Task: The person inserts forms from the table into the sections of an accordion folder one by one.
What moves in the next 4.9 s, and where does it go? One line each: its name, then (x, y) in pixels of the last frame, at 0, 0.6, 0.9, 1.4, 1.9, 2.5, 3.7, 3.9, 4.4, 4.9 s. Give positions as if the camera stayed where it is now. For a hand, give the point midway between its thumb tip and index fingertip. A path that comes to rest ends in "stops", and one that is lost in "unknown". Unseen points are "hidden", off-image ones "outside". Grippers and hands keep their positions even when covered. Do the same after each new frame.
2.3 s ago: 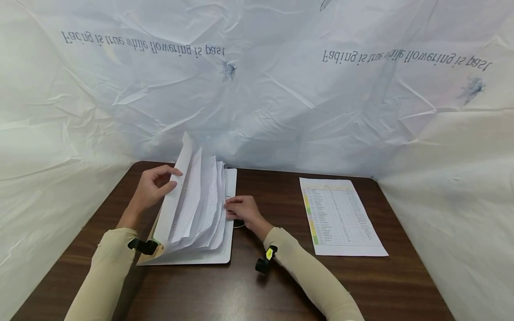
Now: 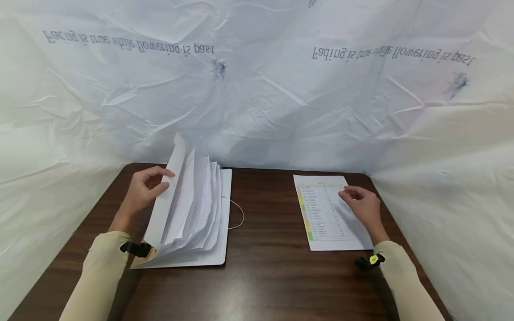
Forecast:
printed paper form: (331, 211) (331, 211) (333, 211) (333, 211) (334, 211) (335, 211) (322, 200) (317, 199) (302, 197) (283, 200)
right hand: (346, 192) (361, 205) (359, 206) (360, 209) (362, 211) (365, 211) (354, 201) (349, 200) (332, 200) (313, 200)

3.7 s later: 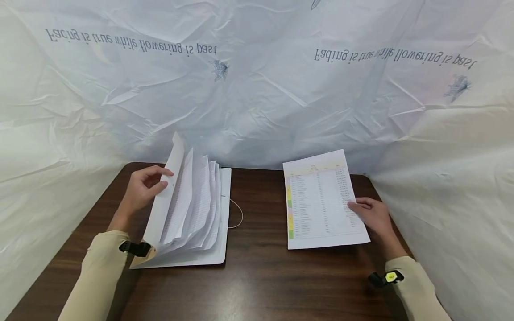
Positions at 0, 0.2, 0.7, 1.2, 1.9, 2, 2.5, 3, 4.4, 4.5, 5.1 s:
printed paper form: (323, 202) (318, 200) (303, 198) (284, 201) (265, 203) (264, 203) (256, 207) (252, 204) (247, 208) (247, 205) (240, 204)
right hand: (354, 203) (350, 201) (333, 201) (313, 201) (294, 202) (292, 202) (283, 203) (279, 199) (274, 198) (273, 198) (269, 202)

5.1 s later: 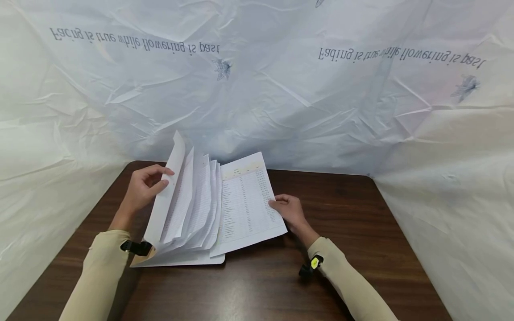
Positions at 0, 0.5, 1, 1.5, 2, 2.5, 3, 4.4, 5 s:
printed paper form: (242, 204) (235, 205) (231, 206) (230, 208) (227, 208) (225, 208) (223, 208) (218, 209) hidden
right hand: (271, 202) (266, 205) (261, 207) (254, 210) (245, 210) (237, 210) (231, 211) (222, 211) (223, 211)

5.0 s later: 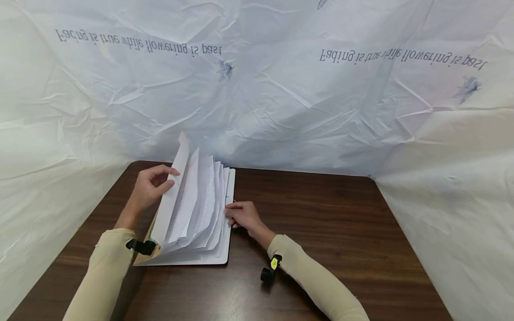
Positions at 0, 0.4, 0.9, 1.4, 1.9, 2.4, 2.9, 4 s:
left hand: (174, 179) (178, 180) (188, 182) (199, 187) (212, 194) (219, 200) (222, 202) (224, 213)
right hand: (224, 211) (231, 212) (231, 225) (230, 230) stops

